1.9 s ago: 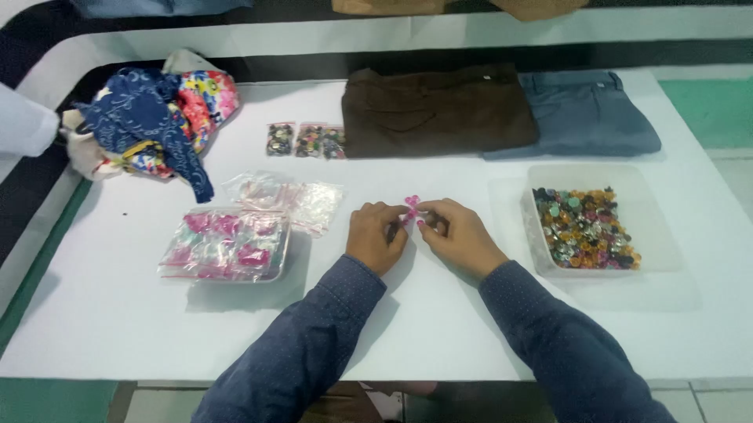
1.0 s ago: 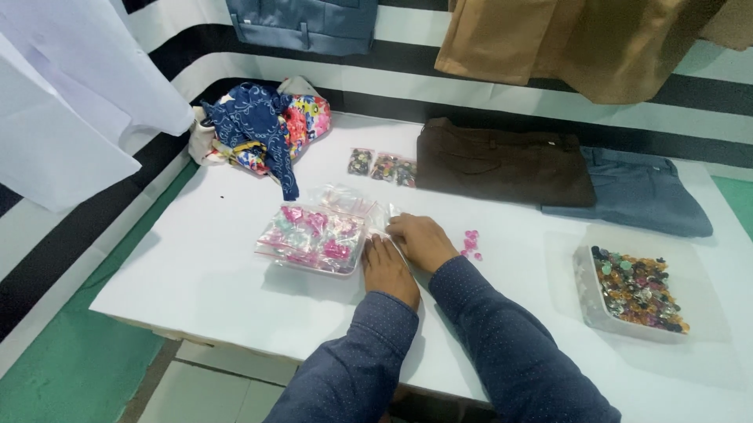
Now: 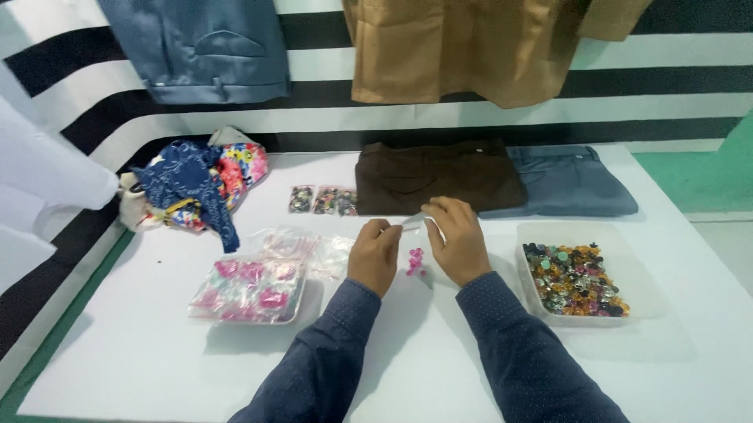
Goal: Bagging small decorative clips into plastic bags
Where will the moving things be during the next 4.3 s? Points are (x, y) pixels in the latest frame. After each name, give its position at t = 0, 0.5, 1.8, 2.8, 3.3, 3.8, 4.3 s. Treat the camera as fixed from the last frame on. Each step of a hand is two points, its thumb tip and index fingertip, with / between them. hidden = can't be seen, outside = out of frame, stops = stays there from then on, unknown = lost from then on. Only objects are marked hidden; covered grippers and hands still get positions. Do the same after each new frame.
small clear zip bag: (411, 223) (401, 241) (401, 250) (398, 242) (395, 258) (398, 251) (399, 259)
left hand: (396, 233)/(399, 230) (401, 249)/(402, 248) (401, 249)/(399, 250) (397, 254)/(392, 257) (405, 270)/(404, 229) (411, 265)/(404, 231) (412, 269)/(408, 232)
right hand: (427, 219)/(424, 209) (399, 239)/(403, 241) (404, 241)/(397, 234) (402, 246)/(398, 242) (402, 250)/(397, 237) (410, 243)/(405, 233) (405, 257)/(407, 239)

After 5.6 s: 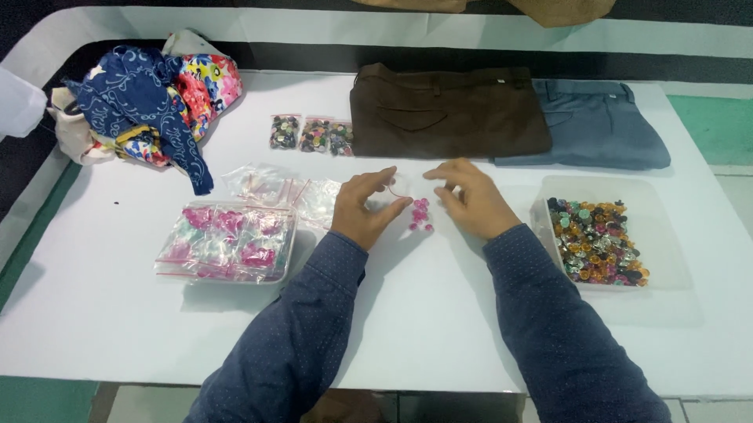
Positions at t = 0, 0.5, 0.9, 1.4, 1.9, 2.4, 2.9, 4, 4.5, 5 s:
right hand: (440, 189)/(426, 178) (432, 211)/(416, 205) (433, 181)/(426, 174) (437, 175)/(424, 162) (430, 216)/(410, 205) (427, 216)/(418, 208) (431, 197)/(427, 192) (429, 230)/(426, 222) (418, 234)/(414, 227) (418, 208)/(418, 204)

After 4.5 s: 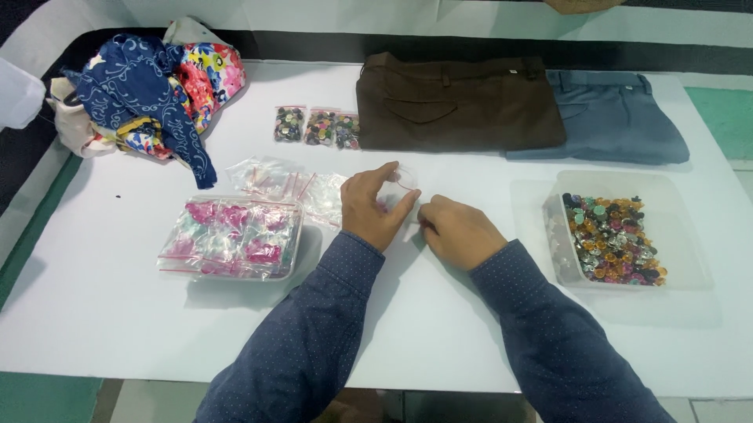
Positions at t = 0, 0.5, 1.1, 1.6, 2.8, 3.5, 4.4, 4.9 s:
small clear zip bag: (395, 189) (400, 190) (391, 185) (399, 193) (417, 215) (427, 223) (213, 245) (221, 236)
bunch of small pink clips: (426, 213) (426, 211) (378, 197) (388, 203) (424, 231) (426, 241) (226, 269) (230, 255)
left hand: (418, 192)/(395, 166) (417, 197)/(398, 167) (409, 187)/(390, 158) (420, 198)/(402, 167) (405, 206)/(398, 204) (423, 209)/(417, 191) (184, 245)/(171, 235) (201, 241)/(202, 239)
right hand: (428, 230)/(423, 223) (429, 204)/(428, 200) (439, 192)/(437, 184) (437, 192)/(433, 182) (424, 214)/(425, 215) (430, 216)/(435, 197) (223, 219)/(226, 209) (218, 217)/(220, 207)

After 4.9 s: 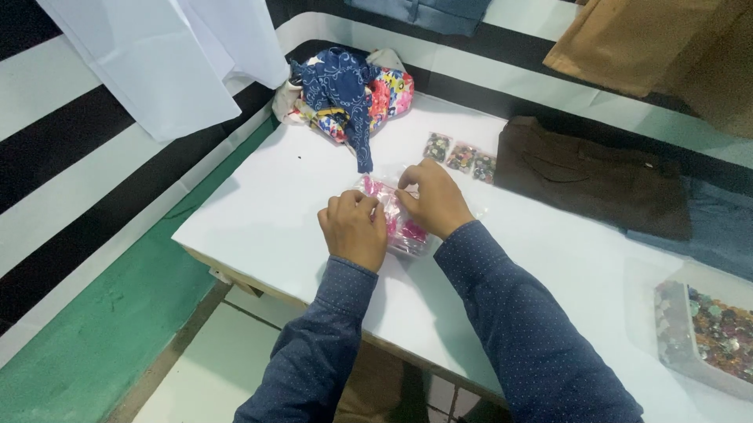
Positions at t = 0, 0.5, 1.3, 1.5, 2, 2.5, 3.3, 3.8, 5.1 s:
left hand: (380, 208)/(377, 208) (395, 209)/(389, 205) (590, 296)/(598, 278) (681, 308)/(702, 295) (706, 321)/(746, 311) (701, 320)/(741, 310) (701, 322)/(695, 324) (732, 289)/(745, 293) (712, 296)/(727, 300)
right hand: (399, 195)/(402, 189) (417, 187)/(421, 169) (625, 315)/(609, 298) outside/(744, 313) (725, 344)/(689, 336) (741, 319)/(718, 291) outside/(744, 363) outside outside/(750, 307)

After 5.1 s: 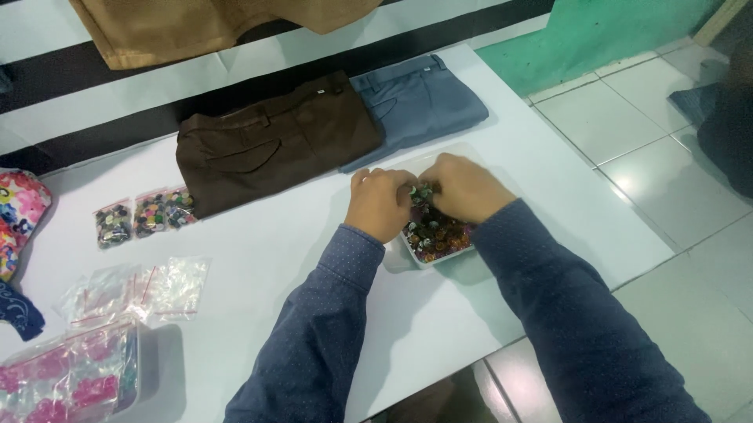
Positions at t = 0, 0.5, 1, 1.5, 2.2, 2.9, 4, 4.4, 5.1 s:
left hand: (402, 194)/(416, 185) (425, 218)/(432, 209) (407, 211)/(408, 208) (394, 208)/(413, 193) (401, 197)/(414, 190) (430, 188)/(430, 185) (398, 195)/(404, 190) (402, 199)/(409, 197) (398, 204)/(405, 197)
right hand: (435, 190)/(424, 186) (473, 197)/(467, 194) (454, 194)/(438, 187) (442, 188)/(432, 188) (442, 183)/(430, 173) (443, 181)/(431, 166) (441, 196)/(430, 191) (455, 183)/(444, 182) (425, 204)/(415, 201)

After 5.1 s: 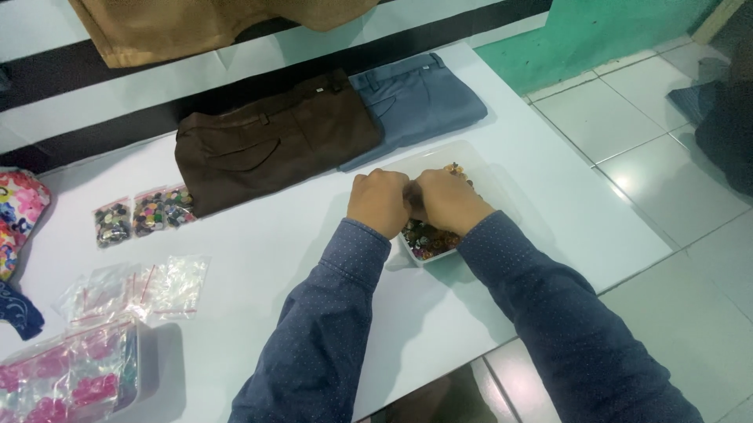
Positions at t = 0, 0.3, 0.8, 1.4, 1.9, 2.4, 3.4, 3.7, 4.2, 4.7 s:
single small pink clip: hidden hidden hidden hidden (329, 216) (292, 243) (300, 237) (294, 240) (285, 245) (288, 245)
left hand: (397, 202)/(405, 196) (400, 202)/(405, 197) (397, 202)/(403, 196) (404, 191)/(408, 186) (326, 222)/(331, 211) (286, 248)/(287, 240) (289, 245)/(288, 241) (290, 245)/(290, 240) (289, 248)/(284, 243) (293, 255)/(284, 241)
right hand: (425, 203)/(415, 199) (428, 199)/(431, 192) (420, 206)/(417, 198) (422, 192)/(409, 186) (345, 218)/(328, 211) (302, 249)/(295, 244) (306, 243)/(302, 238) (300, 243)/(296, 237) (292, 247)/(283, 241) (310, 260)/(293, 246)

